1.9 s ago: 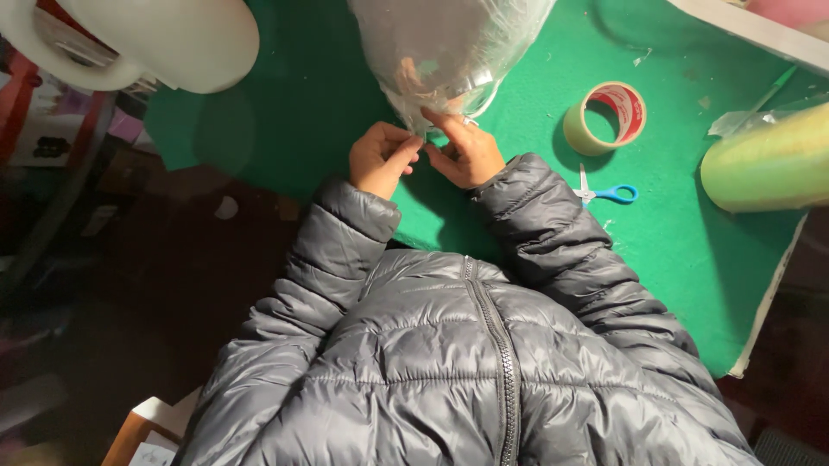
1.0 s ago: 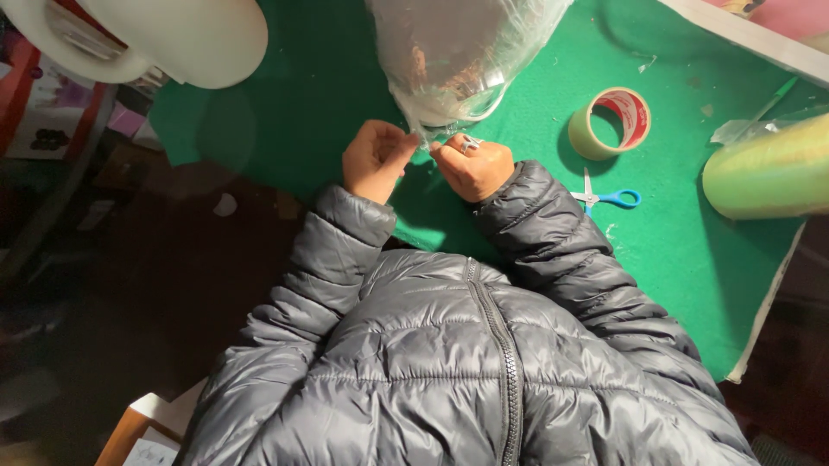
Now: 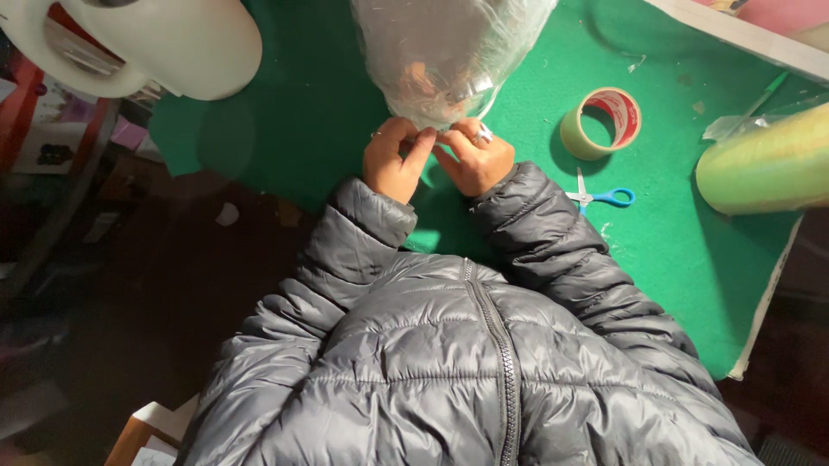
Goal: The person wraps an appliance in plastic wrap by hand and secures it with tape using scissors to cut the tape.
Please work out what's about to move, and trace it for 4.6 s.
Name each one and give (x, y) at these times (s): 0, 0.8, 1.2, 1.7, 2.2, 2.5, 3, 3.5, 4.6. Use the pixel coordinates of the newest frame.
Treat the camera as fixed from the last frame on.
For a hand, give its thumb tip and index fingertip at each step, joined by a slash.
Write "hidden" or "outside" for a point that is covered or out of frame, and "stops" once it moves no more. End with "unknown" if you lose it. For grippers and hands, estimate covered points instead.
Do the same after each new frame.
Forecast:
left hand: (431, 134)/(419, 141) (439, 125)/(436, 127) (439, 123)/(438, 119) (432, 128)/(435, 127) (437, 119)/(438, 115) (431, 119)/(430, 126) (426, 152)/(428, 135) (421, 153)/(425, 147) (441, 128)/(441, 119)
right hand: (437, 147)/(440, 134) (451, 123)/(467, 113) (461, 129)/(464, 125) (451, 130)/(449, 123) (464, 129)/(472, 125) (450, 145)/(464, 135) (452, 149)/(456, 142) (450, 150)/(451, 133) (465, 120)/(476, 113)

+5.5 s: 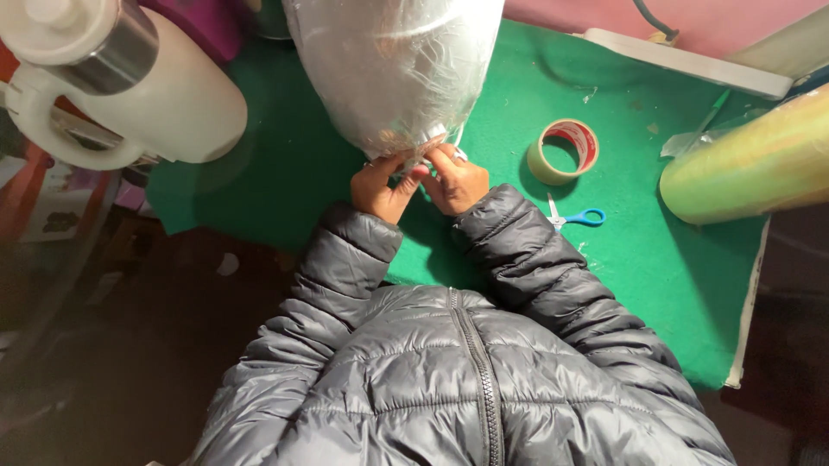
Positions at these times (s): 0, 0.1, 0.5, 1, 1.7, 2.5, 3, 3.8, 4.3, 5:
roll of clear packing tape: (562, 153) (562, 153) (562, 153) (562, 153) (562, 153) (562, 153) (562, 153) (467, 220) (454, 221) (448, 221)
left hand: (427, 172)/(416, 148) (413, 163)/(411, 153) (414, 157)/(410, 151) (411, 165)/(411, 152) (417, 165)/(412, 151) (409, 166)/(408, 154) (400, 176)/(397, 157) (462, 270)/(436, 179) (453, 261)/(442, 196) (446, 241)/(444, 219)
right hand: (423, 174)/(424, 151) (422, 169)/(425, 151) (421, 162)/(423, 148) (426, 161)/(432, 154) (472, 92)/(476, 81) (428, 163)/(427, 147) (433, 167)/(442, 156) (481, 256)/(479, 243) (469, 259)/(465, 247) (461, 261)/(459, 245)

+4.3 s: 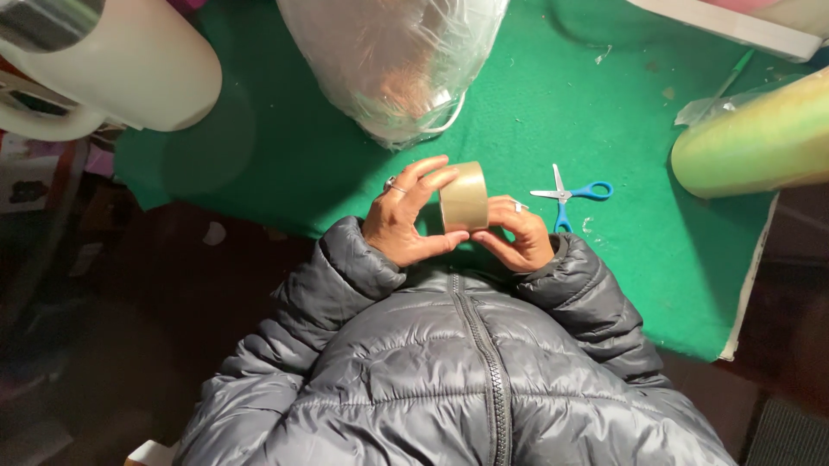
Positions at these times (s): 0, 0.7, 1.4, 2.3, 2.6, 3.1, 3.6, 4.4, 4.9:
roll of clear packing tape: (462, 198) (455, 197) (456, 197) (452, 194) (454, 195) (462, 195) (471, 199) (502, 169) (502, 169)
left hand: (461, 241)/(452, 172) (454, 219)/(452, 197) (446, 218)/(448, 203) (448, 217)/(446, 206) (447, 208)/(443, 198) (441, 206)/(429, 188) (413, 193)/(385, 170) (419, 205)/(397, 190) (417, 148)/(387, 134)
right hand: (476, 238)/(472, 225) (467, 240)/(466, 224) (468, 240)/(469, 222) (469, 229)/(470, 211) (464, 236)/(467, 209) (457, 235)/(459, 209) (455, 233)/(456, 217) (442, 206)/(443, 195) (439, 145)/(445, 135)

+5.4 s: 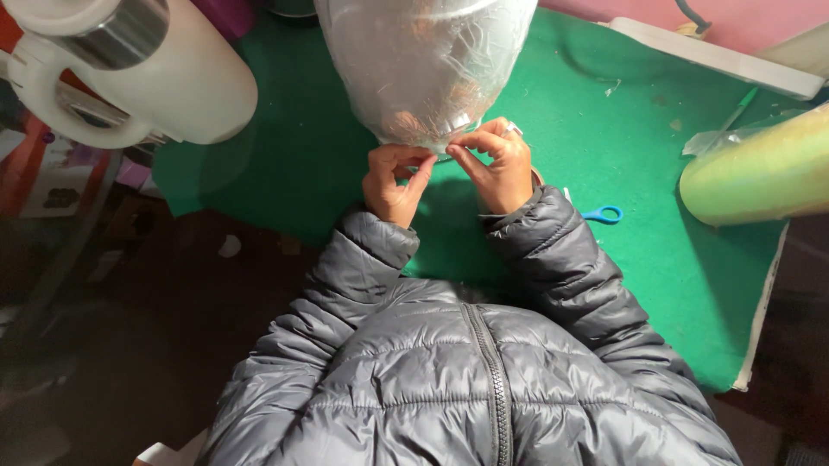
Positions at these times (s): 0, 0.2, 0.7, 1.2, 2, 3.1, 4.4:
roll of clear packing tape: (517, 189) (517, 189) (517, 189) (517, 189) hidden (477, 213) (458, 227)
left hand: (435, 162)/(409, 149) (427, 151)/(397, 152) (424, 144)/(393, 154) (420, 141)/(393, 152) (417, 144)/(393, 160) (474, 257)/(446, 168) (471, 268)/(449, 186)
right hand: (450, 151)/(456, 142) (447, 145)/(451, 137) (444, 141)/(452, 134) (449, 136)/(459, 136) (451, 140)/(465, 145) (490, 253)/(492, 243) (471, 270)/(464, 254)

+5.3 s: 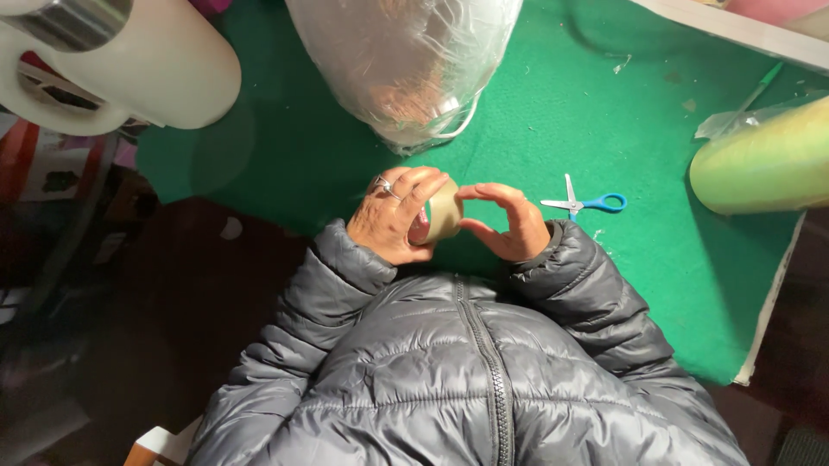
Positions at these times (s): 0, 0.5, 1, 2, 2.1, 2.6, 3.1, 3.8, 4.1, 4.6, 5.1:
left hand: (430, 247)/(443, 175) (437, 243)/(459, 192) (435, 249)/(452, 192) (433, 245)/(444, 186) (432, 247)/(445, 188) (439, 230)/(443, 191) (439, 226)/(450, 193) (447, 221)/(454, 201) (445, 230)/(452, 206) (439, 223)/(452, 190) (444, 229)/(452, 193)
right hand: (463, 230)/(477, 187) (467, 229)/(474, 182) (464, 230)/(467, 184) (462, 225)/(470, 195) (461, 226)/(471, 195) (469, 216)/(478, 185) stops

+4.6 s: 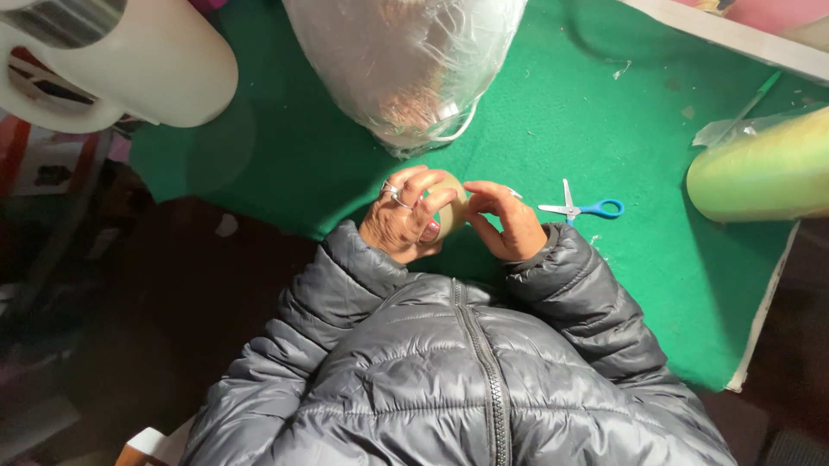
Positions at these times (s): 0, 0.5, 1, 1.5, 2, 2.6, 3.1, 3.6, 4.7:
roll of clear packing tape: (439, 205) (437, 205) (438, 203) (437, 203) (436, 201) (414, 182) (436, 226) (455, 254) (455, 254)
left hand: (440, 224)/(454, 191) (446, 230)/(454, 194) (433, 241)/(449, 191) (432, 242)/(447, 187) (431, 240)/(446, 185) (434, 210)/(402, 152) (454, 258)/(436, 176) (460, 226)/(439, 177) (415, 173)/(442, 132)
right hand: (472, 218)/(468, 186) (469, 220)/(472, 200) (465, 218)/(478, 196) (472, 212)/(466, 198) (470, 214)/(471, 205) (480, 218)/(480, 210) (482, 202)/(485, 190) (480, 181)/(485, 167) (477, 164)/(452, 127)

